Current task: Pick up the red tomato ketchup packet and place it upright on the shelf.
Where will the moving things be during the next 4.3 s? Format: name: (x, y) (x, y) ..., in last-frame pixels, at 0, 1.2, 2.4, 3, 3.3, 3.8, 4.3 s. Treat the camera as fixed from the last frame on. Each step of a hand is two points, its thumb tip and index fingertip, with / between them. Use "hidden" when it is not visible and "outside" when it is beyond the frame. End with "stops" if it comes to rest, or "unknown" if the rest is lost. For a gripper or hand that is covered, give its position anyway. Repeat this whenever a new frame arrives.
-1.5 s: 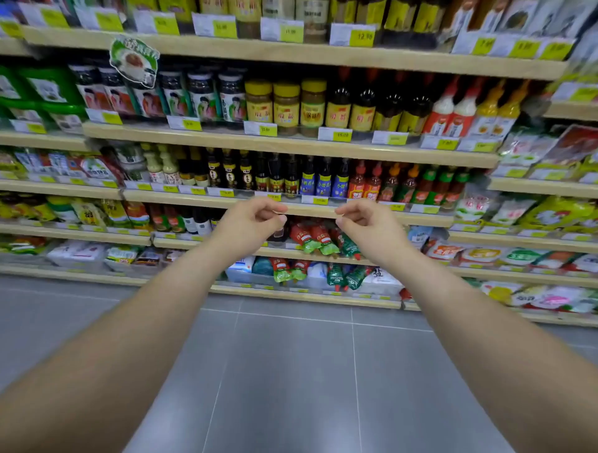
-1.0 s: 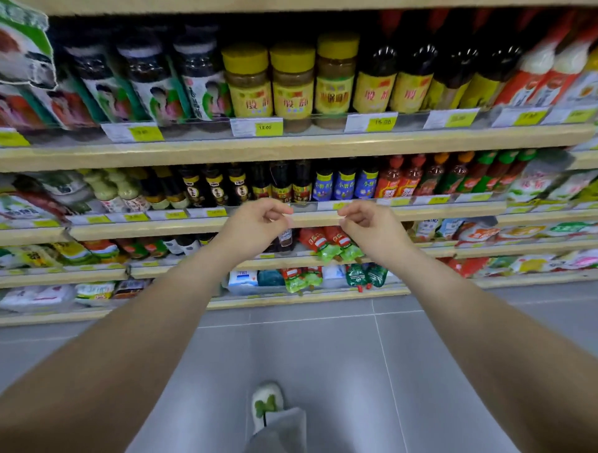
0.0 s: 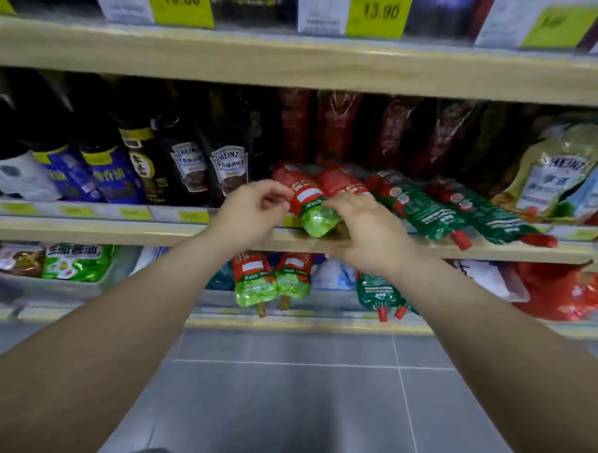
red ketchup pouch with green top: (305, 198) (301, 159) (284, 149) stops
red ketchup pouch with green top: (344, 187) (344, 187) (350, 196) (366, 177) (352, 171) (344, 154) (343, 153)
left hand: (288, 204)/(296, 195) (277, 200)/(274, 179) (321, 222)/(315, 194) (353, 187)/(348, 176) (340, 175)/(338, 165) (309, 227)/(301, 210) (316, 226)/(307, 209)
right hand: (328, 249)/(323, 202) (295, 194)/(318, 136) (381, 239)/(357, 201) (390, 204)/(437, 163) (340, 202)/(382, 145) (334, 185)/(369, 129) (341, 192)/(373, 140)

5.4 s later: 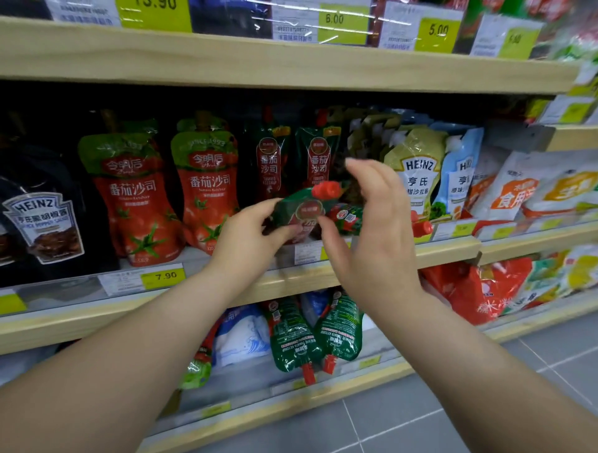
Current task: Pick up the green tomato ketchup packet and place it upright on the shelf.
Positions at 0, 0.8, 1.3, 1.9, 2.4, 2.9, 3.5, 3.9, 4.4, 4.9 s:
dark green ketchup pouch with red cap: (304, 213) (275, 190) (269, 188) (278, 182) (278, 182) (278, 182) (278, 182) (276, 180) (280, 179) (283, 182)
dark green ketchup pouch with red cap: (348, 219) (348, 219) (348, 219) (373, 222) (368, 207) (357, 188) (337, 182) (336, 181) (337, 179) (342, 182)
left hand: (299, 225)/(301, 206) (248, 272)/(237, 251) (248, 274)/(237, 249) (340, 256)/(328, 216) (362, 209)/(359, 195) (347, 193)/(340, 186) (302, 264)/(294, 240) (297, 222)/(273, 182) (295, 213)/(280, 163) (209, 222)/(180, 172)
right hand: (328, 213)/(349, 165) (273, 221)/(299, 157) (272, 219)/(293, 167) (417, 238)/(405, 230) (395, 190)/(389, 173) (341, 229)/(382, 162) (337, 210)/(357, 154) (334, 209)/(360, 151) (339, 209)/(359, 153) (249, 215)/(255, 160)

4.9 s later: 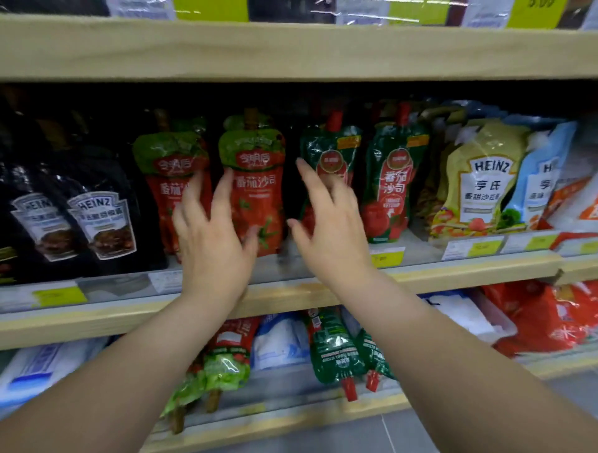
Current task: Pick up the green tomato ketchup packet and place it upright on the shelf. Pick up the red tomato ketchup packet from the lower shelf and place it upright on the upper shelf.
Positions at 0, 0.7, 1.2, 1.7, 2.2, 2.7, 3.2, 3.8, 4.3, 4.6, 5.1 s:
red ketchup pouch with green top: (176, 187) (185, 185) (187, 191) (187, 191) (187, 191) (187, 191) (187, 191) (187, 191) hidden hidden hidden
red ketchup pouch with green top: (255, 189) (251, 187) (234, 185) stops
red ketchup pouch with green top: (229, 353) (229, 353) (229, 353) (229, 353) (225, 342) (229, 278) (225, 202) (165, 207) (181, 200) (183, 208) (183, 208)
left hand: (254, 224)/(227, 172) (202, 228)/(184, 160) (190, 335)/(188, 299) (167, 343)/(160, 290) (198, 359)/(188, 298) (216, 303)/(214, 278) (200, 237)/(196, 202) (145, 293)/(138, 267) (142, 294)/(137, 267) (120, 349)/(120, 329) (120, 424)/(124, 375)
right hand: (294, 218)/(304, 160) (263, 225)/(259, 155) (258, 372)/(249, 336) (245, 375)/(222, 351) (241, 311)/(232, 300) (241, 222)/(236, 203) (219, 267)/(265, 165) (184, 255)/(189, 177) (193, 251)/(210, 181) (159, 380)/(162, 346) (173, 410)/(159, 375)

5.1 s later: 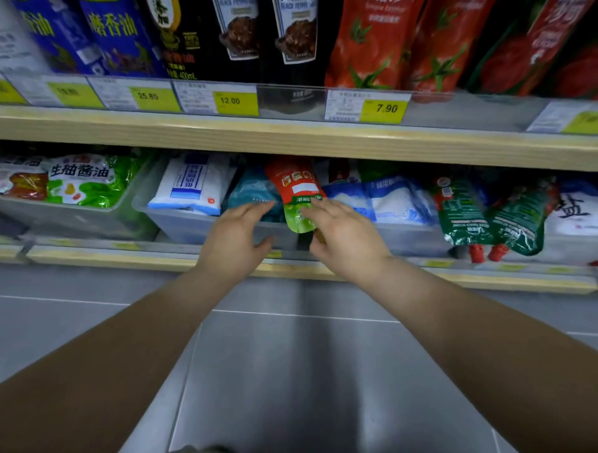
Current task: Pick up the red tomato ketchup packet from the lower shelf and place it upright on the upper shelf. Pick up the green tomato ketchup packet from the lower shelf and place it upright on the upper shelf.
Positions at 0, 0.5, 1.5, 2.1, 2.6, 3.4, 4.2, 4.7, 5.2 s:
red ketchup pouch with green top: (299, 191) (305, 177) outside (466, 15) (451, 15) (430, 23) stops
dark green ketchup pouch with red cap: (462, 211) (462, 211) (462, 211) (462, 211) (462, 211) (467, 205) (567, 171) outside outside
left hand: (271, 237)/(269, 201) (300, 202)/(277, 174) (495, 67)/outside (395, 117)/(380, 88) (403, 115)/(388, 90) (398, 245)/(393, 224) (542, 192)/(517, 177) outside (505, 125)/(492, 78)
right hand: (319, 235)/(304, 205) (323, 145)/(314, 126) (537, 10)/outside (487, 23)/(502, 1) (487, 46)/(506, 27) (481, 245)/(469, 208) outside (581, 147)/outside outside

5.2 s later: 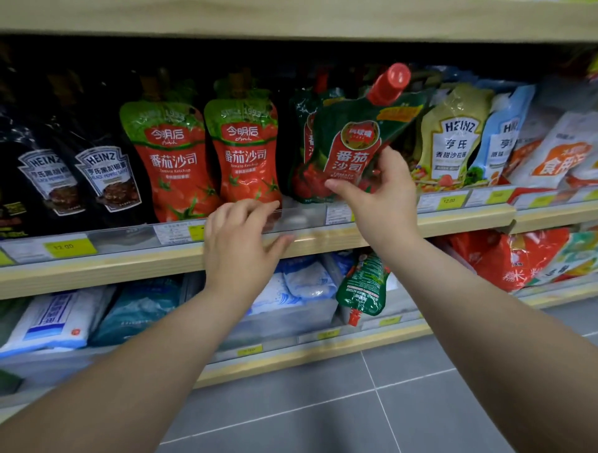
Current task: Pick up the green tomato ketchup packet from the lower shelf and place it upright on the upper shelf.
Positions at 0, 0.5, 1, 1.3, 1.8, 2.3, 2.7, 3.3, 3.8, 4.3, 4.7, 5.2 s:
dark green ketchup pouch with red cap: (353, 149) (319, 155) (313, 160) (313, 160) (313, 160) (313, 160) (313, 160) (315, 148) (312, 151) (319, 151) (331, 150) (332, 151)
dark green ketchup pouch with red cap: (364, 285) (364, 285) (364, 285) (364, 285) (377, 282) (366, 268) (363, 204) (409, 141) (397, 139) (382, 147) (386, 148) (394, 149)
left hand: (291, 231)/(275, 201) (286, 242)/(272, 210) (310, 273)/(310, 257) (324, 333)/(321, 304) (318, 335)/(311, 305) (373, 303)/(353, 268) (380, 235)/(360, 214) (356, 188)/(317, 143) (329, 186)/(303, 138) (331, 190)/(311, 136) (341, 187)/(322, 134) (282, 200)/(257, 154)
right hand: (327, 176)/(351, 153) (304, 190)/(326, 169) (357, 244)/(358, 226) (371, 320)/(359, 274) (381, 285)/(373, 268) (377, 219)/(376, 225) (370, 255)/(384, 214) (380, 186)/(407, 160) (377, 181)/(400, 151) (368, 183)/(397, 155) (376, 181)/(399, 153) (316, 190)/(341, 146)

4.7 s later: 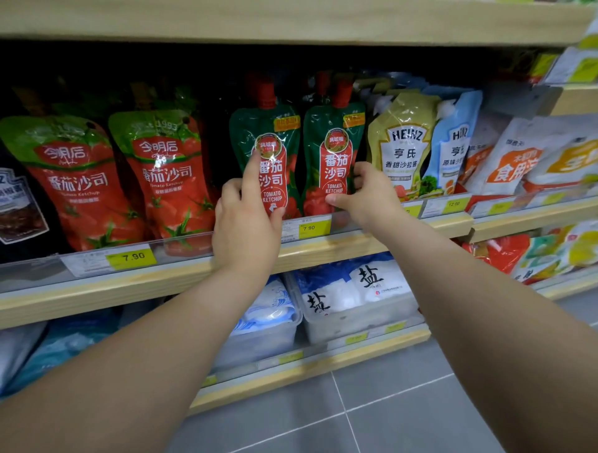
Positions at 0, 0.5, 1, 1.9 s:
left hand: (282, 203)/(253, 147) (212, 222)/(174, 172) (124, 221)/(31, 164) (128, 272)/(99, 238)
right hand: (323, 194)/(349, 164) (249, 210)/(273, 160) (160, 219)/(182, 138) (185, 257)/(204, 223)

